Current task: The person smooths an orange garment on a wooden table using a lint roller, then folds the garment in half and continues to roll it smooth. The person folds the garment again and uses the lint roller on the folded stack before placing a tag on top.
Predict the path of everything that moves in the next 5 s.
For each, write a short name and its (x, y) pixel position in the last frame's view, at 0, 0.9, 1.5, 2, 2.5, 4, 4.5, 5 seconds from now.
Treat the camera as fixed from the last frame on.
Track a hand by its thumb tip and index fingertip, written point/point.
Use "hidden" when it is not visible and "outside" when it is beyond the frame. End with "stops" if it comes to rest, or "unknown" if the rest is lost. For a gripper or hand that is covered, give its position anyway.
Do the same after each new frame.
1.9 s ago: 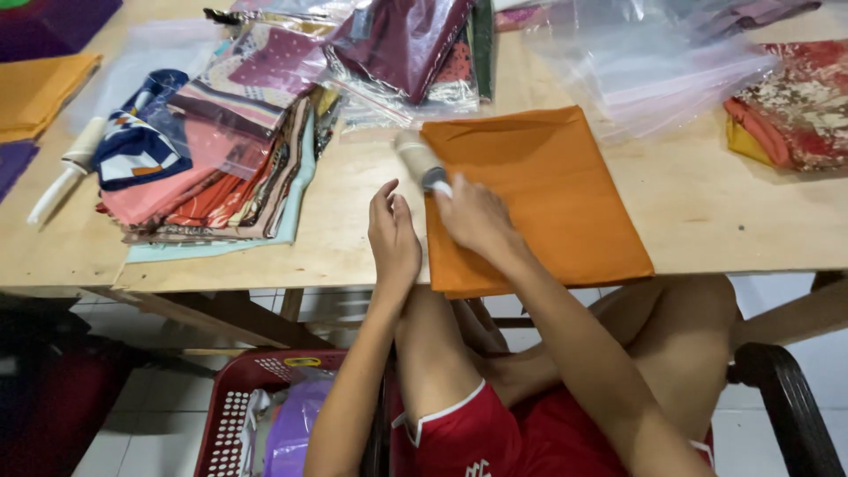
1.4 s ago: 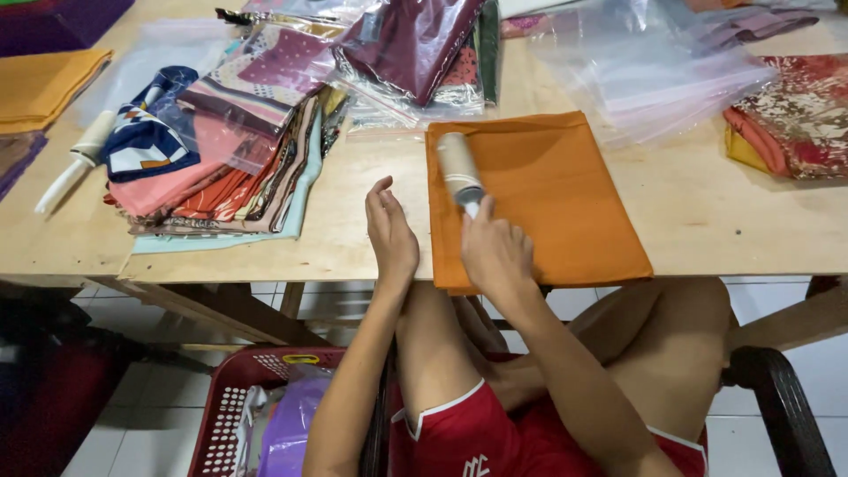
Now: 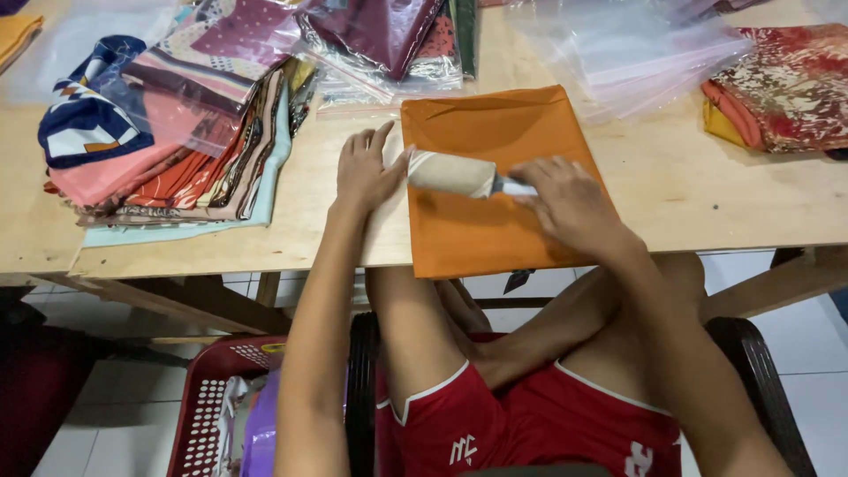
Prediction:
lint roller with brown roll and white-grey handle: (470, 179) (528, 234) (593, 219) (594, 159) (589, 177) (463, 273) (456, 145) (466, 103)
left hand: (411, 152)/(391, 124) (422, 161)/(391, 128) (438, 178)/(430, 149) (437, 179)/(423, 146) (433, 173)/(422, 150) (404, 169)/(408, 142) (426, 197)/(366, 155) (430, 197)/(370, 152)
right hand: (517, 199)/(515, 176) (569, 233)/(563, 218) (639, 221)/(623, 206) (647, 177)/(631, 152) (645, 192)/(624, 170) (514, 268)/(499, 258) (500, 150)/(482, 130) (508, 114)/(496, 96)

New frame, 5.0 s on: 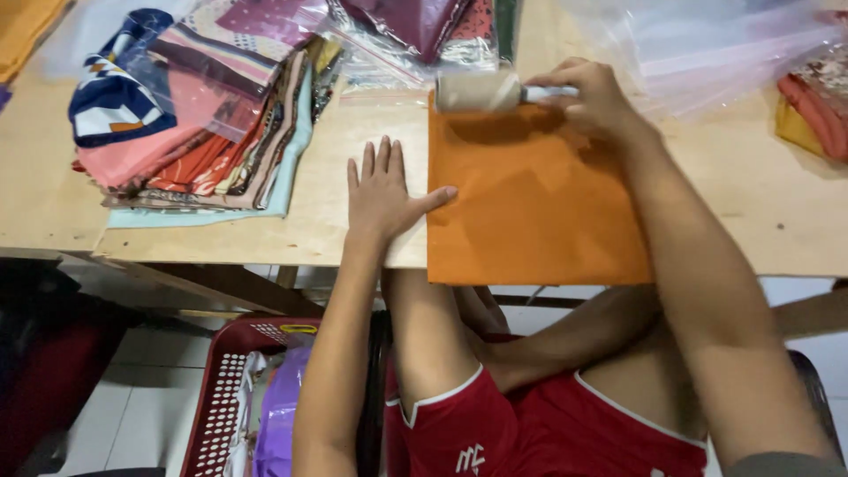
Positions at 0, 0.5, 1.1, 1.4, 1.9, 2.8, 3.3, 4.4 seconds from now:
lint roller with brown roll and white-grey handle: (498, 91) (527, 66) (566, 139) (583, 75) (633, 77) (573, 117) (572, 84) (526, 77)
left hand: (454, 195)/(392, 143) (452, 197)/(391, 145) (601, 279)/(611, 217) (595, 281)/(605, 221) (594, 288)/(603, 225) (590, 281)/(598, 221) stops
right hand: (544, 105)/(533, 84) (568, 85)/(563, 70) (610, 138)/(602, 117) (626, 100)/(618, 81) (671, 104)/(673, 83) (620, 120)/(615, 103) (608, 106)/(605, 89) (560, 98)/(561, 78)

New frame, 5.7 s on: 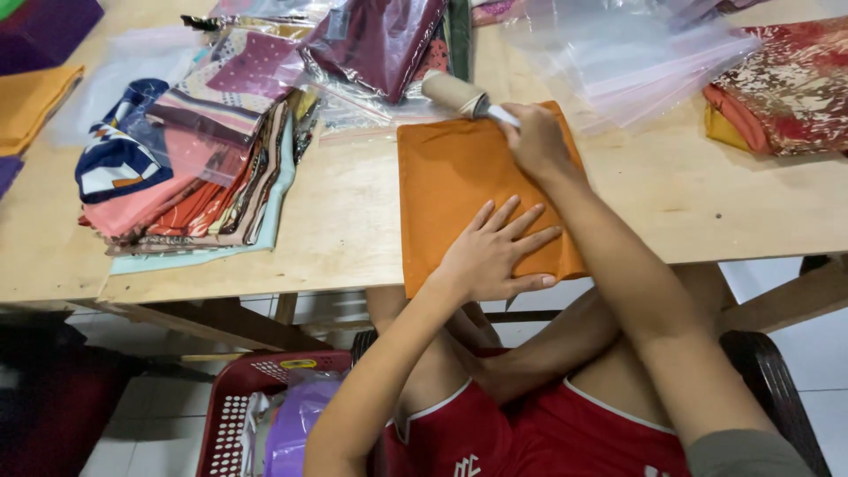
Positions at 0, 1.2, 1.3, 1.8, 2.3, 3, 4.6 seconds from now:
lint roller with brown roll and white-grey handle: (468, 101) (495, 147) (505, 109) (525, 97) (563, 93) (564, 111) (546, 130)
left hand: (553, 284)/(553, 231) (553, 281)/(556, 227) (554, 281)/(556, 227) (553, 282)/(555, 230) (552, 283)/(555, 230) (555, 283)/(558, 229) (596, 433)/(606, 427)
right hand: (502, 126)/(498, 109) (547, 151)/(532, 133) (544, 127)/(535, 108) (563, 124)/(560, 106) (601, 122)/(601, 105) (608, 135)/(602, 123) (588, 150)/(591, 138)

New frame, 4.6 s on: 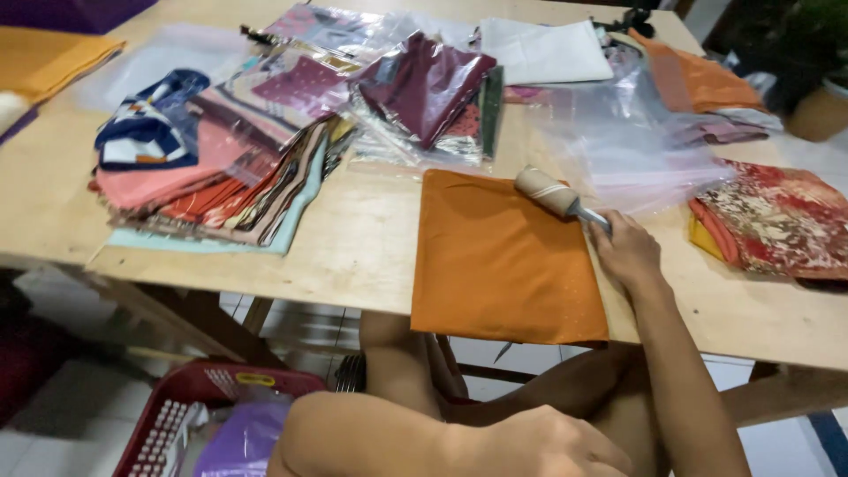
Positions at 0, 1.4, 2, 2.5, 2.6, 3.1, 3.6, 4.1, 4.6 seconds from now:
lint roller with brown roll and white-grey handle: (560, 200) (570, 197) (574, 211) (581, 229) (614, 230) (623, 249) (654, 267) (658, 185) (658, 185)
right hand: (595, 226)/(598, 217) (597, 229)/(603, 223) (593, 246)/(602, 243) (588, 273)/(610, 271) (601, 269)/(627, 269) (611, 294)/(634, 304) (658, 296)/(677, 321) (547, 339)/(567, 282) (563, 339)/(559, 316)

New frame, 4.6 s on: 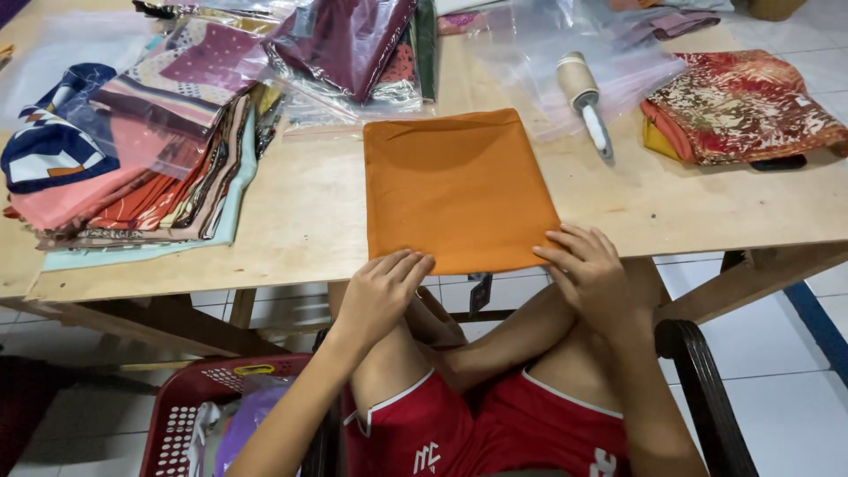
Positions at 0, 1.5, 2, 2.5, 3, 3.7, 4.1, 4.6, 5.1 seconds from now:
lint roller with brown roll and white-grey handle: (584, 97) (584, 97) (584, 97) (523, 37) (438, 119) (537, 138) (473, 200) (459, 238) (495, 196)
folded orange garment: (457, 192) (438, 212) (443, 176) stops
left hand: (420, 267)/(433, 256) (376, 146)/(375, 142) (388, 90)/(376, 86) (428, 220)/(408, 173) (414, 185)/(387, 155) (409, 188)/(381, 158) (409, 188)/(379, 156) (430, 257)/(411, 198) (392, 234)/(382, 199)
right hand: (542, 269)/(533, 247) (495, 116)/(489, 113) (511, 77)/(517, 73) (539, 86)/(556, 110) (465, 171)/(481, 174) (543, 168)/(559, 189) (489, 239)/(516, 255) (485, 281)/(512, 295) (538, 239)/(560, 256)

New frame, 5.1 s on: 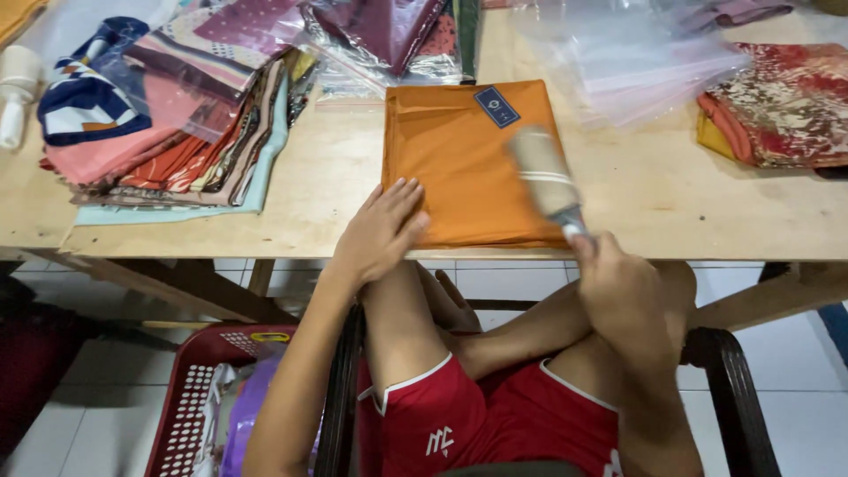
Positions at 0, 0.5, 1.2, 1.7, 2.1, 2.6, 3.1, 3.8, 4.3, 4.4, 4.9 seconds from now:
lint roller with brown roll and white-grey handle: (553, 192) (426, 229) (474, 234) (557, 203) (580, 228) (529, 210) (449, 209) (437, 232) (506, 206) (515, 224) (576, 207)
left hand: (426, 223)/(416, 186) (388, 168)/(389, 148) (398, 182)/(396, 147) (408, 192)/(402, 158) (408, 192)/(403, 158) (406, 192)/(404, 158) (399, 185)/(399, 158) stops
right hand: (580, 239)/(601, 258) (475, 231)/(468, 209) (523, 239)/(514, 220) (608, 222)/(602, 200) (629, 233)/(618, 209) (574, 227)/(569, 205) (494, 231)/(487, 211) (491, 241)/(482, 223) (553, 233)/(549, 211) (565, 239)/(559, 217) (624, 236)/(615, 208)

